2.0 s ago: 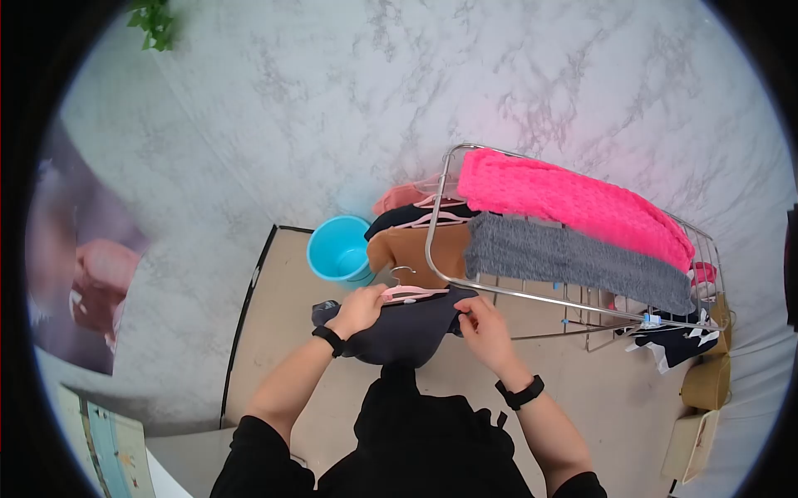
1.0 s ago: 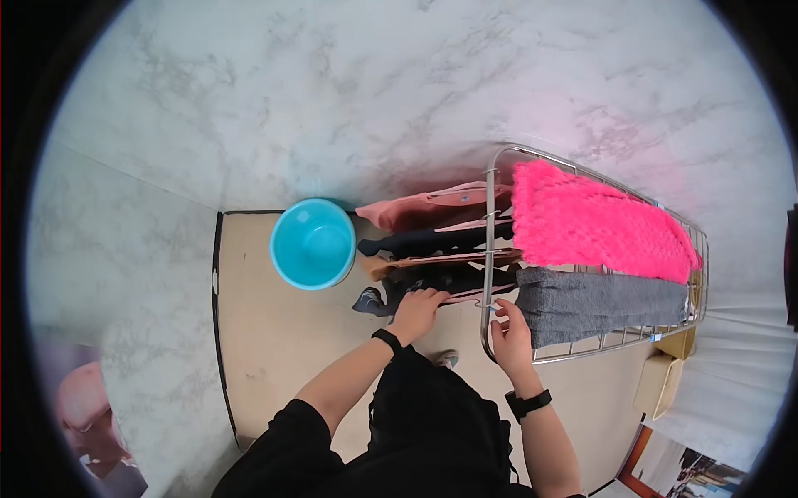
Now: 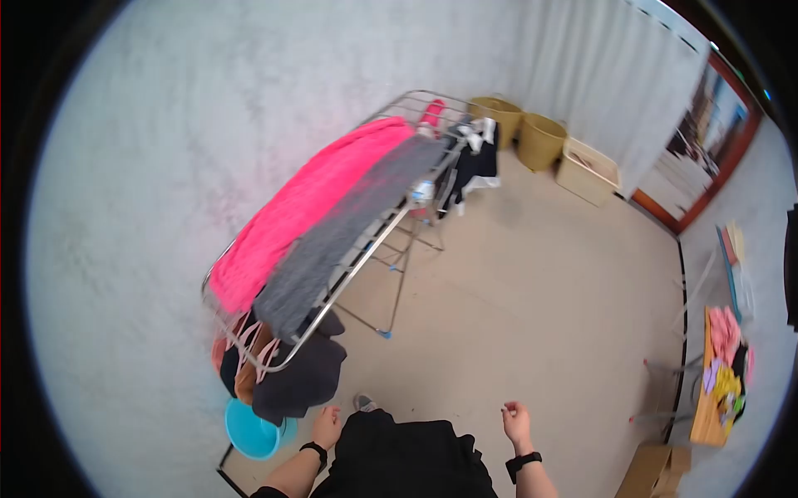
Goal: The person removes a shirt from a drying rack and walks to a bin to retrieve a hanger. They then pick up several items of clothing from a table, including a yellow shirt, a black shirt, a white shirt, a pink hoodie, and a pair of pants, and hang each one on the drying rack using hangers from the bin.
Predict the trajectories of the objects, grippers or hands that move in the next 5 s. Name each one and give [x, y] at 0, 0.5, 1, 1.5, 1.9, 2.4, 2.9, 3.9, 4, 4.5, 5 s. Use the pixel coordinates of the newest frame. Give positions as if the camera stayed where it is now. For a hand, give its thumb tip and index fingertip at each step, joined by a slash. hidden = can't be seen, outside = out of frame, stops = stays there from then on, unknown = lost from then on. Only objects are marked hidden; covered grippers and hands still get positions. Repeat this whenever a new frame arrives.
pink plastic hanger: hidden hidden hidden hidden hidden hidden hidden [583, 166] [588, 159] [620, 141] [650, 140]
left hand: [337, 418]/[337, 410] [458, 377]/[457, 378] [571, 338]/[567, 339] [612, 309]/[608, 312] [600, 283]/[597, 287] [615, 217]/[613, 220] [593, 160]/[591, 163] [577, 161]/[573, 158] [585, 156]/[579, 153] [606, 137]/[601, 134] [652, 137]/[658, 138]
right hand: [505, 410]/[506, 405] [521, 486]/[520, 486] [619, 437]/[617, 437] [651, 389]/[649, 388] [666, 310]/[665, 310] [656, 259]/[654, 260] [629, 173]/[627, 173] [592, 161]/[591, 163] [593, 158]/[592, 160] [614, 138]/[615, 141] [643, 153]/[643, 154]

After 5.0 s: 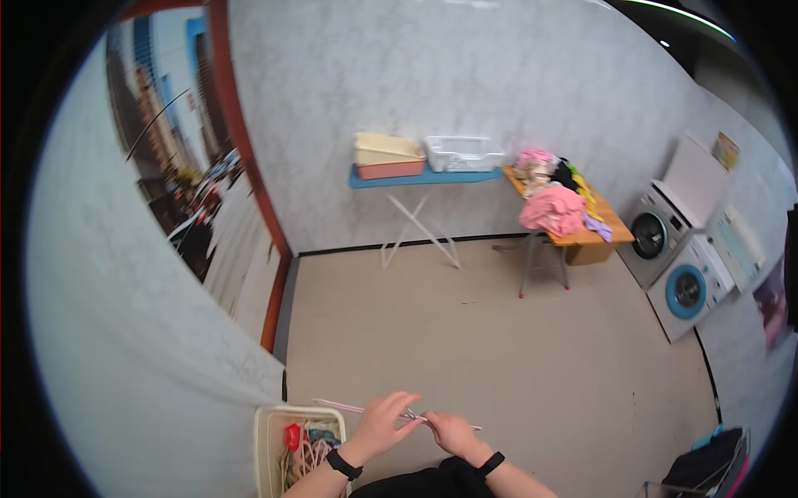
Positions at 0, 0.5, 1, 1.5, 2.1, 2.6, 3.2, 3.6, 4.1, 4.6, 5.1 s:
pink plastic hanger: [405, 415] [579, 362] [599, 288] [631, 257] [640, 222] [617, 225] stops
yellow shirt: [585, 193] [585, 193] [585, 193] [585, 193] [585, 193] [589, 195] [628, 170] [646, 182] [652, 175] [651, 200] [637, 211]
left hand: [418, 416]/[413, 391] [591, 360]/[586, 353] [583, 276]/[579, 276] [617, 245]/[615, 245] [603, 215]/[600, 210] [583, 193]/[583, 195] [629, 168]/[627, 167] [643, 178]/[640, 175] [646, 190]/[645, 187] [656, 207]/[653, 206] [644, 220]/[646, 223]
right hand: [429, 424]/[427, 420] [585, 382]/[583, 379] [614, 299]/[611, 298] [635, 256]/[635, 259] [647, 224]/[646, 226] [622, 219]/[622, 223] [612, 207]/[606, 204] [645, 182]/[640, 178] [651, 157]/[653, 154] [638, 184]/[636, 182] [626, 216]/[622, 215]

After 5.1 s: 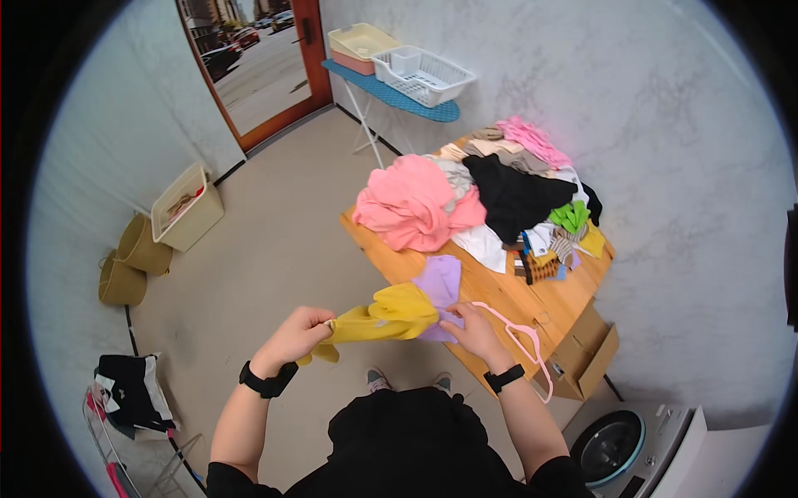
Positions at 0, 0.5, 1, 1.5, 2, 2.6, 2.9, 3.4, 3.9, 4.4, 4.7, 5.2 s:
pink plastic hanger: [522, 345] [504, 339] [494, 304] [450, 287] [419, 292] [408, 300] [401, 292] [395, 244] [344, 243] [315, 266] [319, 255] [295, 269]
yellow shirt: [380, 316] [399, 338] [388, 306] [350, 299] [359, 322] [362, 308] [368, 319] [349, 323] [360, 304] [360, 291] [353, 292] [305, 316]
left hand: [330, 330]/[328, 341] [391, 313]/[383, 317] [376, 277]/[371, 283] [338, 264]/[340, 270] [337, 258]/[335, 262] [352, 273]/[348, 279] [369, 277]/[364, 276] [364, 261]/[353, 252] [302, 259]/[303, 246] [287, 271]/[290, 264] [288, 269]/[290, 262] [234, 313]/[231, 289]
right hand: [447, 326]/[449, 317] [532, 354]/[550, 354] [548, 318]/[547, 323] [517, 292]/[523, 295] [482, 298]/[491, 300] [463, 302]/[469, 299] [451, 295]/[458, 293] [383, 332]/[368, 315] [426, 289]/[432, 278] [466, 259]/[472, 249] [442, 258]/[438, 222] [399, 249]/[398, 241]

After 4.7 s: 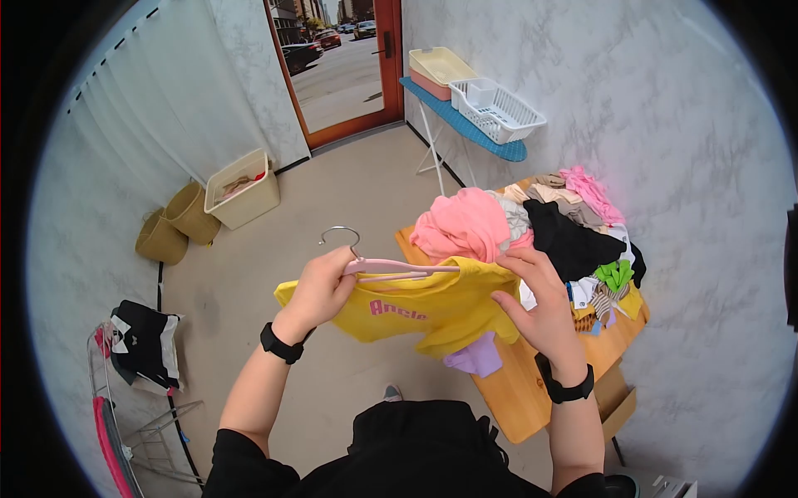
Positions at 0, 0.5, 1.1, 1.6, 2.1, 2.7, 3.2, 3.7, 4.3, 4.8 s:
pink plastic hanger: [380, 268] [343, 278] [276, 296] [205, 466] hidden hidden hidden hidden hidden outside
yellow shirt: [411, 309] [366, 320] [277, 346] [237, 458] outside hidden hidden outside outside outside
left hand: [350, 273]/[354, 268] [288, 302]/[290, 279] [193, 369]/[191, 363] [203, 474]/[189, 464] outside unknown
right hand: [499, 295]/[502, 262] [460, 279]/[462, 271] [380, 273]/[380, 269] [254, 409]/[250, 407] outside outside outside outside unknown

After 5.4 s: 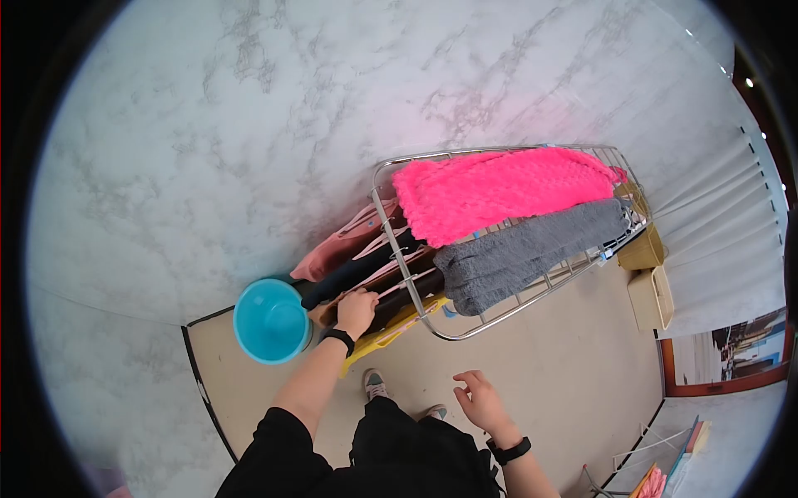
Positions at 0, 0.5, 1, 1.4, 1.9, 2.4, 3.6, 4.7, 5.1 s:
dark gray shirt: [393, 305] [393, 305] [386, 304] [380, 300] [371, 285] stops
pink plastic hanger: [415, 316] [415, 316] [415, 316] [415, 316] [400, 314] [407, 302] hidden hidden hidden
yellow shirt: [387, 335] [387, 335] [387, 335] [387, 335] [393, 321] [393, 308] stops
brown shirt on hanger: [380, 281] [381, 280] [364, 274] [364, 274] [364, 274] [364, 274] hidden hidden hidden
left hand: [376, 301]/[375, 301] [360, 292]/[358, 286] [382, 300]/[379, 295] [371, 289]/[371, 284] [383, 329]/[383, 324] [380, 334]/[380, 317] [546, 416]/[542, 415] [641, 456]/[639, 455] [659, 489]/[661, 489]
right hand: [457, 390]/[456, 380] [456, 389]/[456, 379] [448, 386]/[448, 376] [432, 350]/[432, 337] [418, 307]/[421, 301] [496, 340]/[495, 335] outside outside outside

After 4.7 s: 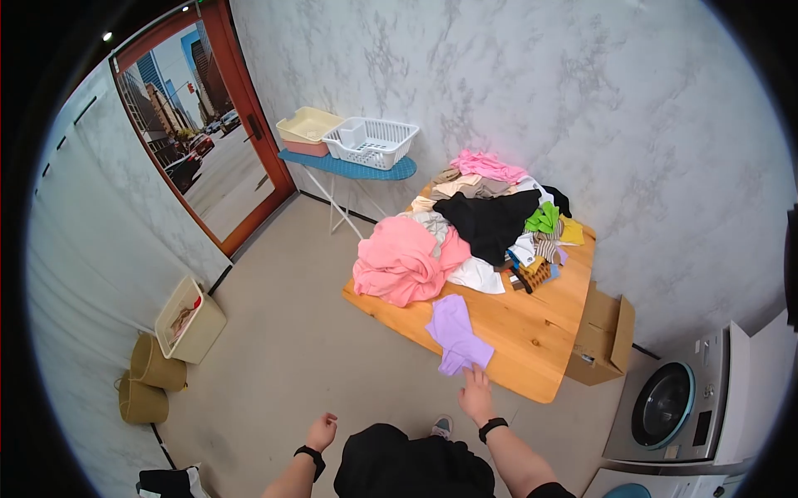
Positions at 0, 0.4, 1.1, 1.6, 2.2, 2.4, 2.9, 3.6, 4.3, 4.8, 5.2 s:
lavender garment: [458, 334] [477, 310] [497, 323] [497, 323] hidden hidden hidden hidden hidden hidden hidden
black shirt: [487, 220] [487, 220] [465, 176] [528, 195] [454, 284] [448, 292] hidden hidden hidden hidden hidden
left hand: [333, 425]/[334, 418] [389, 280]/[389, 260] [422, 234]/[420, 213] [454, 226]/[459, 212] [404, 270]/[403, 251] [331, 315]/[334, 307] [254, 438]/[257, 440] [187, 397]/[191, 398] [162, 371]/[165, 373] [165, 336]/[167, 337] [156, 332]/[157, 332]
right hand: [464, 391]/[466, 369] [477, 316]/[481, 309] [485, 160]/[487, 154] [575, 159]/[584, 142] [478, 279]/[489, 266] [411, 296]/[415, 283] [276, 325]/[276, 319] [231, 308]/[234, 309] [184, 312]/[186, 312] [183, 336]/[180, 334] [172, 324]/[173, 325]

